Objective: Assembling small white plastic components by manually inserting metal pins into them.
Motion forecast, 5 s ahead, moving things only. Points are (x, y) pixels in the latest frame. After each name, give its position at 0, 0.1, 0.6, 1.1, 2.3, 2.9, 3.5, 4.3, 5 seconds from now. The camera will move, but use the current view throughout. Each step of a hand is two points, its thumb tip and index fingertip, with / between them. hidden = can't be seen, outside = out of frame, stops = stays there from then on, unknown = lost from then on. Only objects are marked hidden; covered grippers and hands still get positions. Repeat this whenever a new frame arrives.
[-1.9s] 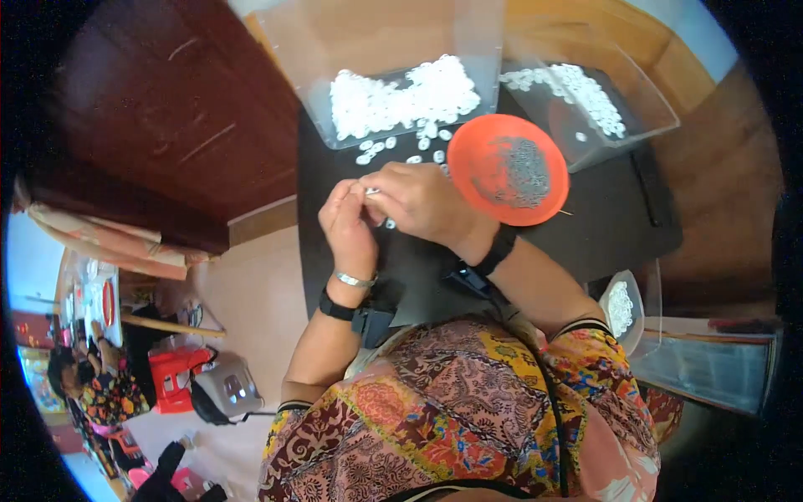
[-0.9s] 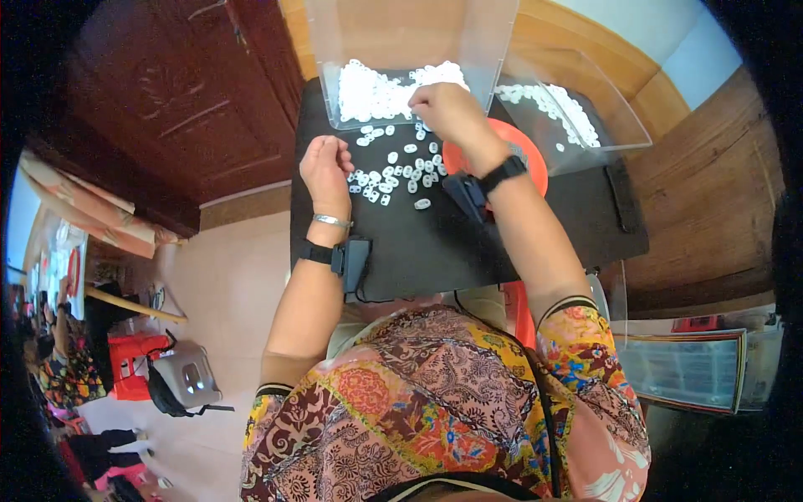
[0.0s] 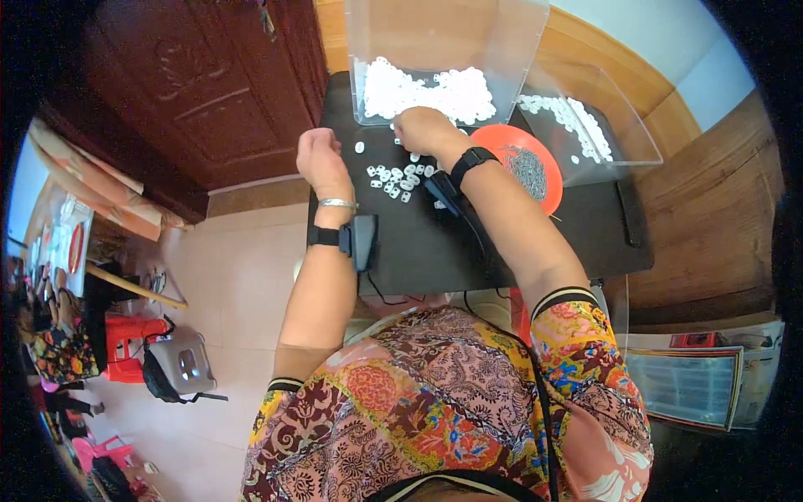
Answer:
white oval plastic piece: hidden hidden hidden (395, 139) (391, 147) (396, 148) (402, 147) (395, 222) (395, 229)
thin metal pin: hidden hidden hidden hidden hidden hidden hidden (404, 209) (394, 224)
left hand: (321, 129)/(332, 130) (325, 130)/(335, 129) (342, 133)/(350, 133) (398, 145)/(403, 147) (389, 146)/(393, 156) (392, 148)/(394, 157) (399, 148)/(400, 155) (391, 222)/(395, 231) (391, 232)/(391, 240)
right hand: (406, 136)/(405, 135) (402, 136)/(404, 135) (396, 146)/(397, 139) (403, 134)/(397, 129) (486, 131)/(485, 129) (499, 157)/(500, 155) (508, 139)/(506, 138) (414, 204)/(409, 207) (403, 220)/(404, 220)

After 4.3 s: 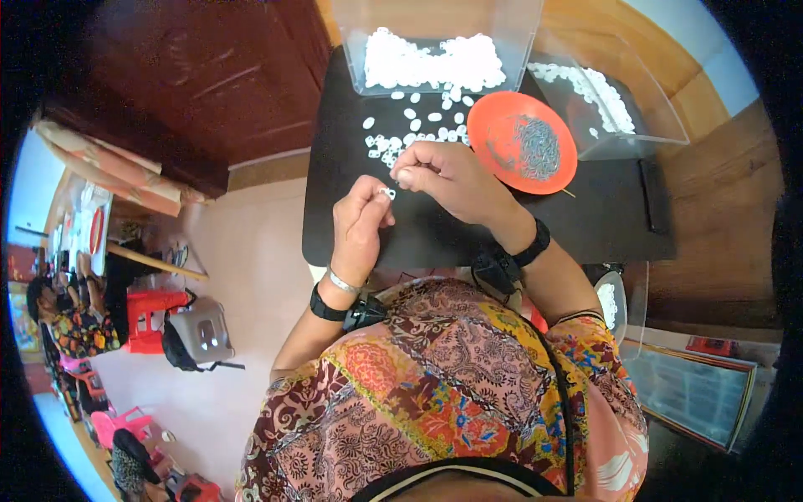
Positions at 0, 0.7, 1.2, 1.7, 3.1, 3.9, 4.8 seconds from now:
white oval plastic piece: (388, 193) (389, 201) (382, 205) (359, 204) (382, 204) (384, 204) (391, 210)
thin metal pin: (394, 179) (384, 195) (383, 201) (355, 197) (379, 198) hidden hidden
white oval plastic piece: (369, 123) (369, 123) (369, 123) (369, 123) (379, 188) (380, 194) (390, 200)
left hand: (382, 194)/(388, 202) (383, 203)/(385, 211) (381, 209)/(384, 218) (353, 206)/(359, 214) (375, 204)/(380, 216) (378, 206)/(380, 220) (381, 201)/(393, 217)
right hand: (404, 174)/(401, 177) (392, 191)/(395, 191) (397, 199)/(397, 194) (377, 116)/(367, 113) (388, 187)/(379, 184) (394, 197)/(382, 188) (396, 223)/(387, 197)

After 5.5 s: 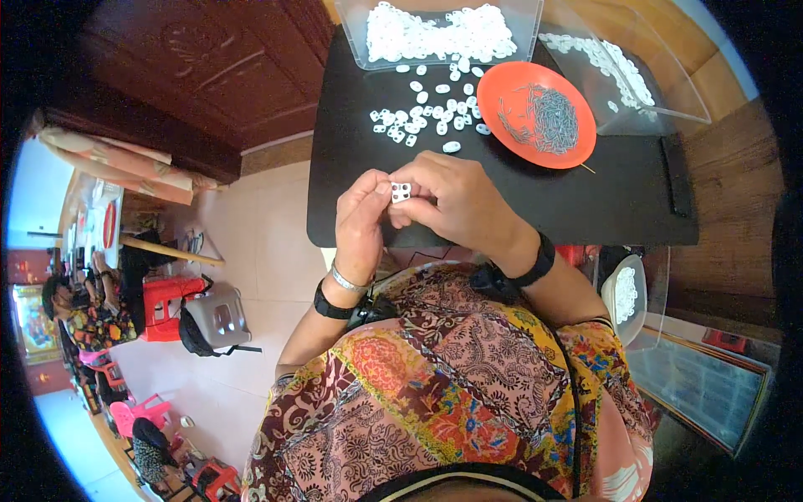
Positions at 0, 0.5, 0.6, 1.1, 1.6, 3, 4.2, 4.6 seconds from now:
white oval plastic piece: (400, 197) (402, 198) (403, 198) (494, 94) hidden hidden hidden hidden
white oval plastic piece: (400, 188) (402, 195) (403, 194) (495, 90) hidden hidden hidden hidden
white oval plastic piece: hidden hidden hidden hidden hidden (395, 180) (409, 193) (409, 193)
left hand: (382, 182)/(401, 192) (385, 189)/(405, 196) (385, 188)/(404, 195) (373, 186)/(387, 196) (359, 178)/(374, 190) (400, 184)/(411, 189) (404, 193)/(414, 201) (403, 194)/(413, 202)
right hand: (401, 203)/(398, 184) (404, 203)/(399, 189) (406, 202)/(402, 188) (491, 103)/(488, 86) (451, 104)/(446, 101) (399, 178)/(406, 180) (541, 131)/(527, 122) (544, 98)/(539, 95)

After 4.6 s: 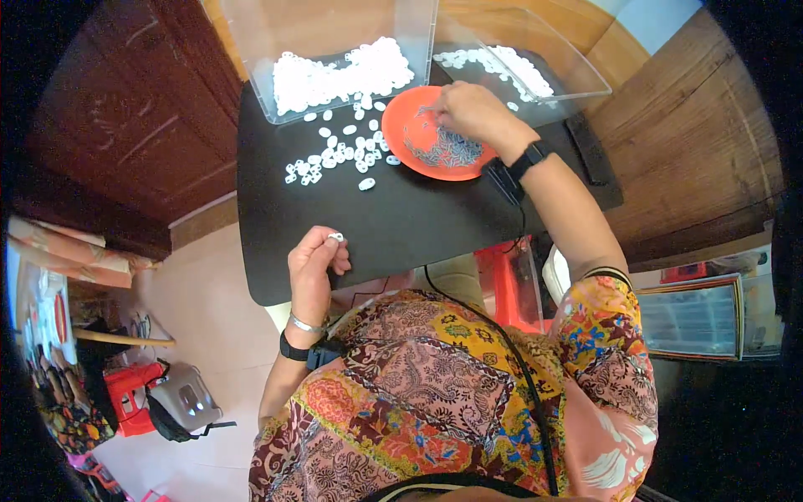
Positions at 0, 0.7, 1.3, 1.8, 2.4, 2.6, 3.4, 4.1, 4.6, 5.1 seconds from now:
white oval plastic piece: (336, 236) (333, 237) (341, 219) (337, 229) (343, 232) (345, 238) (311, 237) stops
thin metal pin: hidden hidden hidden (330, 219) (337, 227) (331, 227) (308, 229) stops
white oval plastic piece: (366, 183) (366, 183) (366, 183) (366, 183) (366, 183) (366, 183) (366, 183) (366, 183) (366, 183) (342, 190)
left hand: (331, 238)/(342, 244) (329, 238)/(341, 243) (337, 220)/(347, 231) (332, 230)/(344, 242) (338, 235)/(345, 251) (340, 241)/(342, 254) (307, 239)/(317, 251) (310, 240)/(320, 251) (305, 239)/(317, 247) (302, 239)/(315, 248)
right hand: (446, 116)/(440, 114) (435, 107)/(435, 105) (380, 162)/(382, 167) (334, 217)/(340, 222) (342, 223)/(352, 222) (344, 230)/(352, 227) (335, 132)/(330, 133) (317, 156)/(320, 149) (355, 172)/(352, 170) (346, 191)/(347, 184)

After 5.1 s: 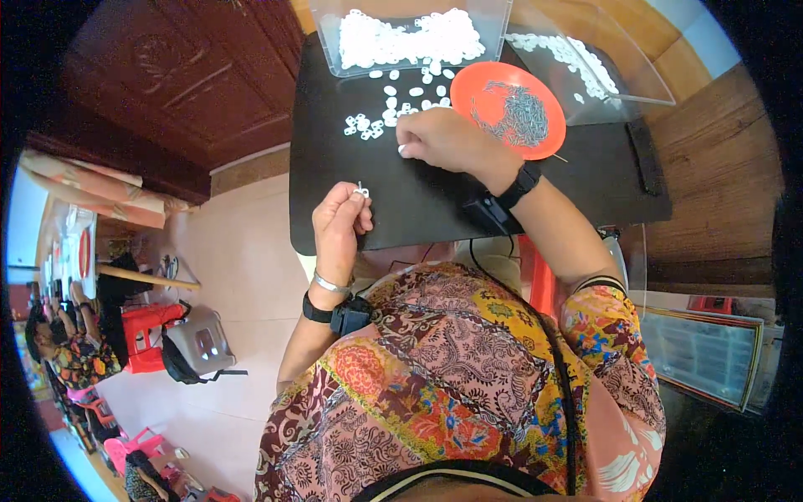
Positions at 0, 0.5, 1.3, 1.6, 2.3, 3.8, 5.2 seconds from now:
white oval plastic piece: (363, 192) (374, 188) (375, 192) (378, 191) (379, 192) (388, 204) hidden
white oval plastic piece: (403, 149) (377, 168) (376, 175) (378, 173) (378, 176) (390, 197) hidden
left hand: (355, 192)/(366, 203) (368, 188)/(376, 204) (370, 192)/(376, 210) (371, 192)/(378, 208) (372, 192)/(379, 207) (369, 194)/(388, 203) (356, 186)/(372, 197)
right hand: (406, 152)/(407, 145) (377, 158)/(375, 163) (377, 167)/(377, 170) (377, 166)/(376, 167) (378, 172)/(376, 171) (389, 210)/(380, 190) (488, 55)/(484, 44)

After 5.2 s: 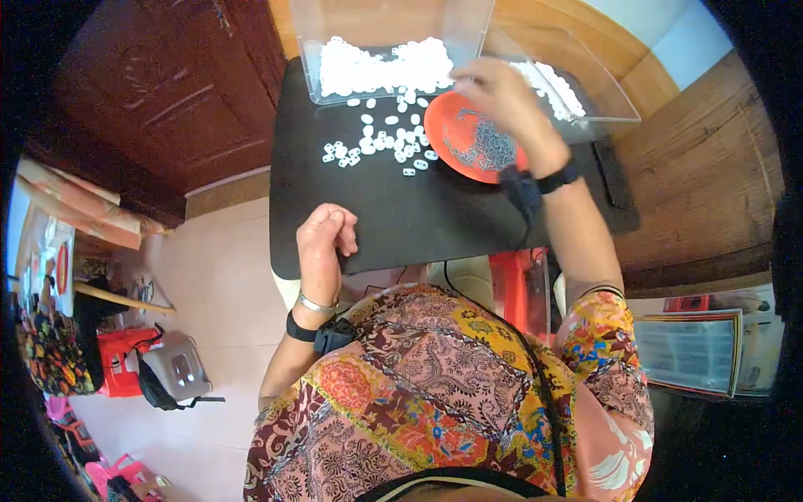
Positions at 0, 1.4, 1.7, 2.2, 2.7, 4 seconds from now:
white oval plastic piece: hidden hidden (373, 202) (381, 208) (373, 229) (374, 212)
left hand: (336, 211)/(351, 222) (343, 210)/(356, 212) (371, 208)/(379, 213) (373, 211)/(387, 217) (369, 228)/(376, 238) (370, 213)/(380, 222)
right hand: (464, 85)/(459, 74) (377, 140)/(373, 136) (374, 198)/(368, 198) (389, 206)/(387, 207) (389, 227)/(388, 225) (441, 141)/(434, 140)

